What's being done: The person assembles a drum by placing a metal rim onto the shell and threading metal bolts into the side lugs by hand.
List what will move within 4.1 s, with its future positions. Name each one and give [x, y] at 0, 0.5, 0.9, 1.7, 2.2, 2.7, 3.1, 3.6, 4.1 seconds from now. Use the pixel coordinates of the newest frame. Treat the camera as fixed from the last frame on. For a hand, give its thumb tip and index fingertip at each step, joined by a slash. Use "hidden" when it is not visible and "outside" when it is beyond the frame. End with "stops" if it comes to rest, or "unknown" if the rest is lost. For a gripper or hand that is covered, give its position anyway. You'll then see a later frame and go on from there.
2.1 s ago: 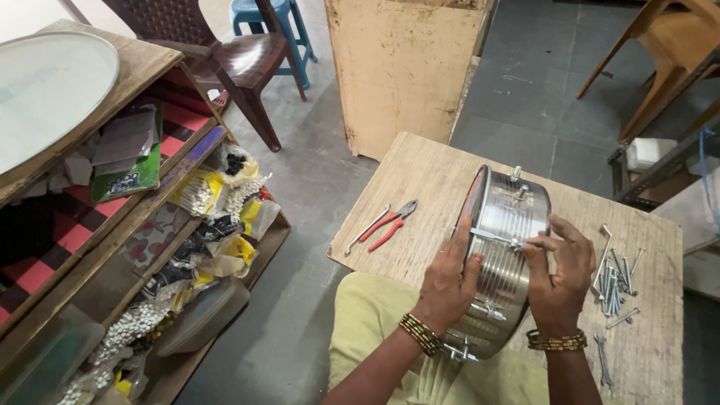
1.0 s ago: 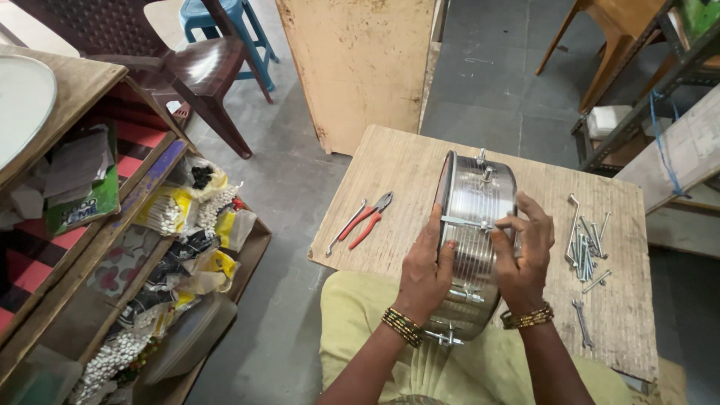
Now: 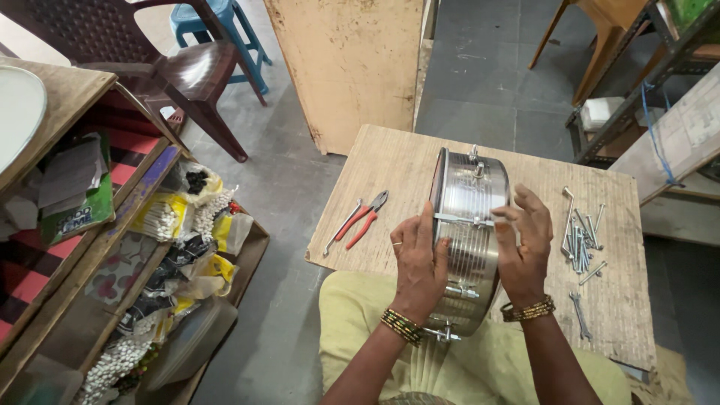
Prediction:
steel drum with rim: [467, 245] [469, 243] [469, 242] [469, 242] [464, 242] [461, 240] [458, 241] [458, 245] [453, 256]
left hand: [445, 242]/[428, 206] [445, 240]/[434, 209] [445, 240]/[434, 208] [444, 242]/[433, 209] [443, 242]/[430, 209] [440, 239]/[428, 206] [439, 240]/[422, 206] [438, 241]/[421, 207] [437, 206]/[417, 180]
right hand: [494, 220]/[494, 215] [492, 223]/[524, 181] [495, 214]/[536, 173] [494, 220]/[542, 179] [481, 227]/[484, 219] [480, 218]/[484, 219] [476, 224]/[481, 221] [474, 228]/[477, 219] [482, 266]/[477, 252]

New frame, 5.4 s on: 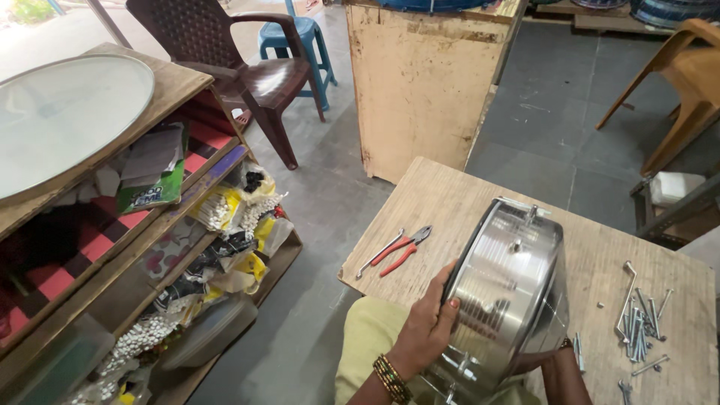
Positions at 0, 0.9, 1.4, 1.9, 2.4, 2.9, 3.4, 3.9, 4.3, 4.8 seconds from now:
steel drum with rim: [504, 298] [520, 287] [518, 288] [531, 298] [522, 304] [518, 301] [522, 300] [522, 299] [517, 299] [514, 296]
metal hook bolt: [576, 353] [576, 353] [583, 347] [645, 344] [512, 279] hidden hidden hidden hidden [508, 286]
left hand: [455, 298]/[453, 259] [478, 275]/[465, 240] [477, 277]/[462, 240] [493, 285]/[484, 247] [503, 294]/[494, 258] [503, 299]/[490, 262] [517, 305]/[478, 252] [511, 303]/[481, 253] [507, 300]/[480, 252] [504, 296]/[482, 249]
right hand: [527, 287]/[515, 284] [606, 381]/[605, 373] [574, 367]/[579, 369] [650, 333]/[656, 321] [498, 257]/[494, 239] [490, 261]/[486, 247] [493, 275]/[490, 259] [491, 269]/[491, 254] [495, 271]/[495, 258] [512, 272]/[506, 262]

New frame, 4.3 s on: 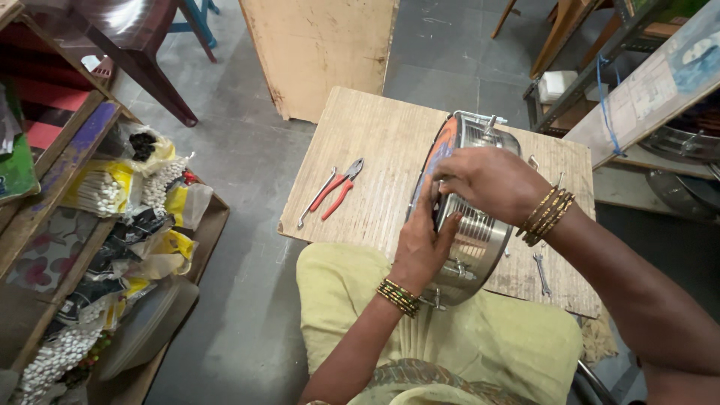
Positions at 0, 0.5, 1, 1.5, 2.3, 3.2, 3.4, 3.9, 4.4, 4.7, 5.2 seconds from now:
steel drum with rim: [466, 211] [463, 209] [466, 205] [457, 201] [457, 192] [459, 194] [453, 192] [462, 194] [458, 198] stops
metal hook bolt: hidden [462, 199] [451, 191] [444, 175] [432, 173] [423, 180] [417, 179] [433, 177] [437, 179] [442, 178] [446, 180]
metal hook bolt: [508, 240] [508, 240] [508, 240] [508, 240] [508, 240] [508, 240] [503, 236] [509, 232] [531, 212] [556, 189] hidden
small metal nut: [506, 254] [506, 254] [506, 254] [506, 254] [506, 254] hidden hidden [504, 233] [503, 182] [488, 174] [482, 178]
left hand: [457, 215]/[426, 174] [454, 211]/[429, 170] [444, 204]/[423, 167] [435, 188]/[419, 155] [428, 187]/[409, 155] [422, 188]/[399, 161] [416, 191]/[394, 161] [428, 188]/[408, 159] [428, 189]/[411, 159] stops
right hand: [445, 189]/[441, 177] [459, 187]/[451, 179] [488, 206]/[484, 191] [474, 180]/[474, 167] [516, 215]/[517, 204] [489, 257]/[487, 255] [488, 258]/[486, 256] [498, 240]/[501, 230] [489, 189]/[495, 175] [476, 181]/[482, 170] [475, 182]/[480, 173]

